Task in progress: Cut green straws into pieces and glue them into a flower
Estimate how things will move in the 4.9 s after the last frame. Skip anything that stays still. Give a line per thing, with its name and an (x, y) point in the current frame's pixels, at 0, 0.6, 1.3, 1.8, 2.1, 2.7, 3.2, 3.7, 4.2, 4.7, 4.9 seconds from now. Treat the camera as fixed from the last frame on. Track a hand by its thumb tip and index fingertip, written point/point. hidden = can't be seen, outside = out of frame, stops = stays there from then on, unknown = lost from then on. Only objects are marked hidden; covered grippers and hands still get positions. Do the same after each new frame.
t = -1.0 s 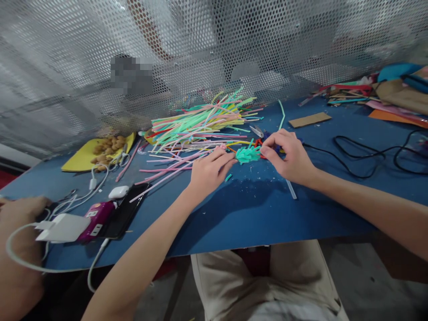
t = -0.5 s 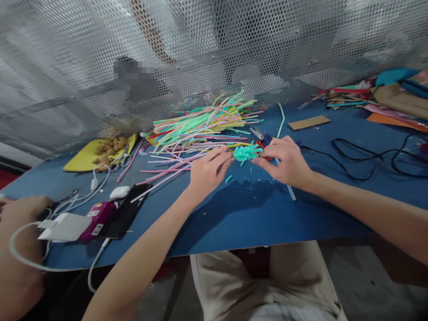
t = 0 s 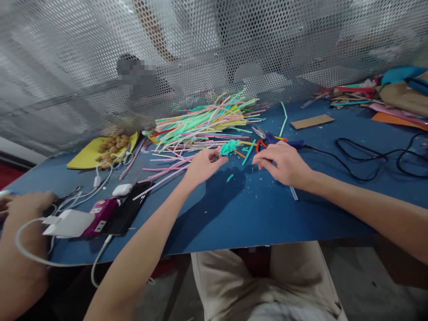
green straw flower: (229, 148) (236, 156) (238, 156) (247, 150) (244, 142) (231, 160) (222, 156) (216, 157) stops
green straw: (248, 153) (248, 153) (248, 153) (248, 153) (248, 153) (248, 153) (248, 153) (255, 152) (243, 107) (252, 139) (249, 138)
left hand: (227, 157)/(219, 163) (234, 165)/(225, 172) (235, 168)/(229, 173) (245, 163)/(223, 174) (239, 160)/(233, 166) (217, 163)/(218, 169) (219, 156)/(221, 156) (243, 162)/(243, 165) (233, 131)/(232, 130) (259, 162)/(254, 165) (255, 162)/(251, 164)
right hand: (258, 160)/(256, 164) (270, 140)/(272, 147) (263, 152)/(265, 153) (245, 169)/(243, 167) (251, 158)/(253, 158) (270, 137)/(271, 139) (266, 143)/(267, 144) (267, 145)/(267, 145) (260, 150)/(258, 150) (255, 156)/(254, 156) (254, 158)/(253, 158)

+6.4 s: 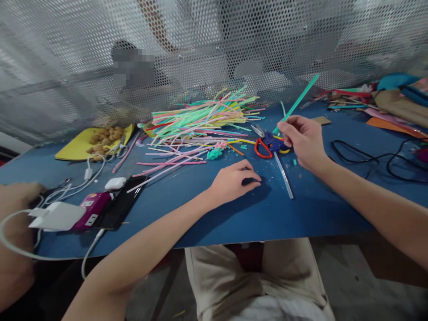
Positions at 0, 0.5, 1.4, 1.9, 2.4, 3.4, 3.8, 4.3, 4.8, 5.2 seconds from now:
green straw: (298, 102) (247, 154) (274, 119) (259, 144) (261, 145) (263, 144) (265, 145) (265, 145) (261, 151) (262, 150)
left hand: (259, 182)/(260, 181) (255, 174)/(255, 162) (259, 183)/(262, 180) (255, 169)/(250, 160) (258, 171)/(257, 173) (257, 170)/(253, 172) (257, 171)/(251, 173) (255, 165)/(258, 166) (246, 154)/(257, 171) (245, 152)/(257, 172)
right hand: (277, 126)/(278, 130) (254, 171)/(254, 171) (265, 143)/(267, 145) (255, 162)/(256, 163) (254, 162)/(256, 164) (252, 161)/(254, 163) (252, 165)/(253, 166) stops

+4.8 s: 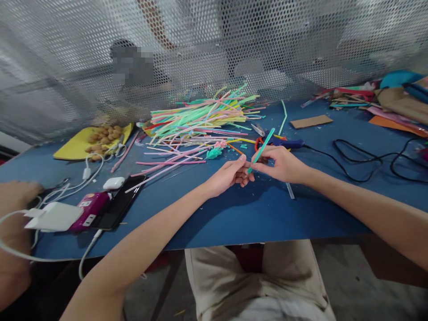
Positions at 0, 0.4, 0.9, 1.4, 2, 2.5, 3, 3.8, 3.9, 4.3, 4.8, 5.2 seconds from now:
green straw: (261, 150) (263, 150) (262, 151) (265, 147) (249, 134) (244, 131) (241, 128) (227, 119) (222, 116) (245, 128) stops
blue hot glue gun: (276, 141) (276, 141) (276, 141) (276, 141) (276, 141) (314, 125) stops
red and yellow handled scissors: (263, 136) (263, 136) (263, 136) (263, 136) (263, 136) (263, 136) (262, 138) (266, 138) (259, 143) (246, 162) (245, 162) (244, 165)
left hand: (246, 153)/(257, 171) (245, 151)/(257, 171) (250, 158)/(255, 173) (255, 168)/(253, 177) (246, 156)/(249, 160) (244, 153)/(247, 157) (241, 151)/(246, 154) (228, 143)/(236, 146) (225, 142)/(233, 144) (234, 152)/(239, 160) stops
right hand: (251, 167)/(254, 168) (252, 166)/(255, 168) (252, 167)/(252, 167) (253, 169)/(253, 169) (283, 147)/(278, 138) (316, 126)/(319, 116) (268, 151)/(273, 134) (269, 150)/(283, 146) (264, 157)/(277, 151) (254, 177)/(267, 169) (255, 179)/(267, 170) (253, 182)/(266, 174)

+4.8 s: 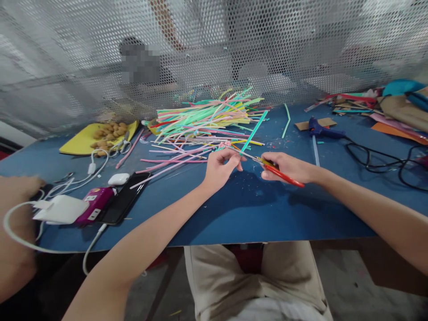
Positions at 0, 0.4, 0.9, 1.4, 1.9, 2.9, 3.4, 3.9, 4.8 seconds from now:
green straw: (254, 131) (253, 130) (250, 131) (248, 132) (245, 130) (251, 133) (253, 136) hidden hidden
red and yellow handled scissors: (259, 160) (258, 162) (256, 163) (257, 165) (257, 162) (258, 162) (260, 162) (259, 158) (233, 163)
left hand: (241, 155)/(245, 164) (241, 155)/(245, 163) (242, 156)/(245, 164) (243, 158)/(245, 166) (242, 156)/(244, 165) (246, 159)/(246, 170) (246, 161)/(249, 167) (243, 156)/(247, 163) (197, 122)/(201, 125)
right hand: (259, 180)/(271, 171) (258, 182)/(271, 175) (257, 181)/(269, 175) (258, 183)/(268, 177) (257, 182)/(270, 172) (260, 185)/(270, 172) (261, 182)/(272, 174) (258, 177)/(272, 169) (251, 163)/(244, 163)

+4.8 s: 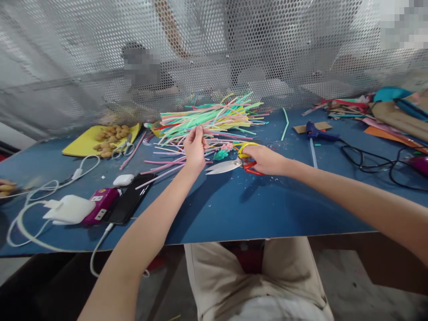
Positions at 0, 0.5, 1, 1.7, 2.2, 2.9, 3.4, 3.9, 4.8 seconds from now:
green straw: hidden (229, 170) (262, 136) (254, 142) (260, 149) (260, 151) (248, 136) (248, 134) (259, 135)
red and yellow handled scissors: (239, 162) (237, 163) (278, 133) (272, 139) (276, 139) (273, 138) (267, 142) (263, 151) (260, 155)
left hand: (203, 124)/(206, 127) (204, 126)/(205, 128) (246, 148)/(247, 152) (256, 159)/(258, 163) (260, 167)/(255, 170) (260, 168)/(259, 165) (248, 152)/(247, 150) (245, 148)/(243, 153) (250, 152)/(249, 158)
right hand: (254, 164)/(247, 164) (251, 168)/(245, 166) (259, 150)/(270, 148) (255, 155)/(265, 155) (256, 154)/(266, 153) (254, 158)/(262, 153) (259, 157)/(269, 154) (258, 165)/(271, 159) (258, 171)/(267, 167)

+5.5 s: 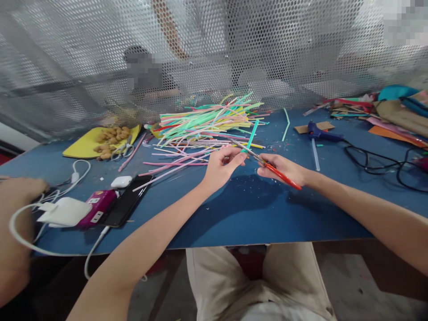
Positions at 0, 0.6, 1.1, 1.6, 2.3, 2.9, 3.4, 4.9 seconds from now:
green straw: (252, 136) (259, 164) stops
red and yellow handled scissors: (259, 159) (269, 142) (279, 140) (278, 145) (296, 135) (307, 130) (300, 136) (314, 125)
short green straw pieces: hidden (249, 153) (252, 160) (253, 162) (260, 155) (266, 150) (257, 158) (271, 143)
left hand: (248, 155)/(246, 158) (252, 156)/(251, 163) (257, 166)/(253, 171) (259, 168)/(252, 175) (272, 181)/(270, 180) (261, 163)/(256, 170) (282, 190)/(280, 187) (256, 165)/(254, 168)
right hand: (254, 176)/(266, 171) (255, 162)/(261, 158) (255, 163)/(263, 158) (256, 166)/(263, 158) (264, 151)/(275, 150) (270, 145)/(283, 143) (263, 151)/(276, 150) (277, 137)/(290, 136)

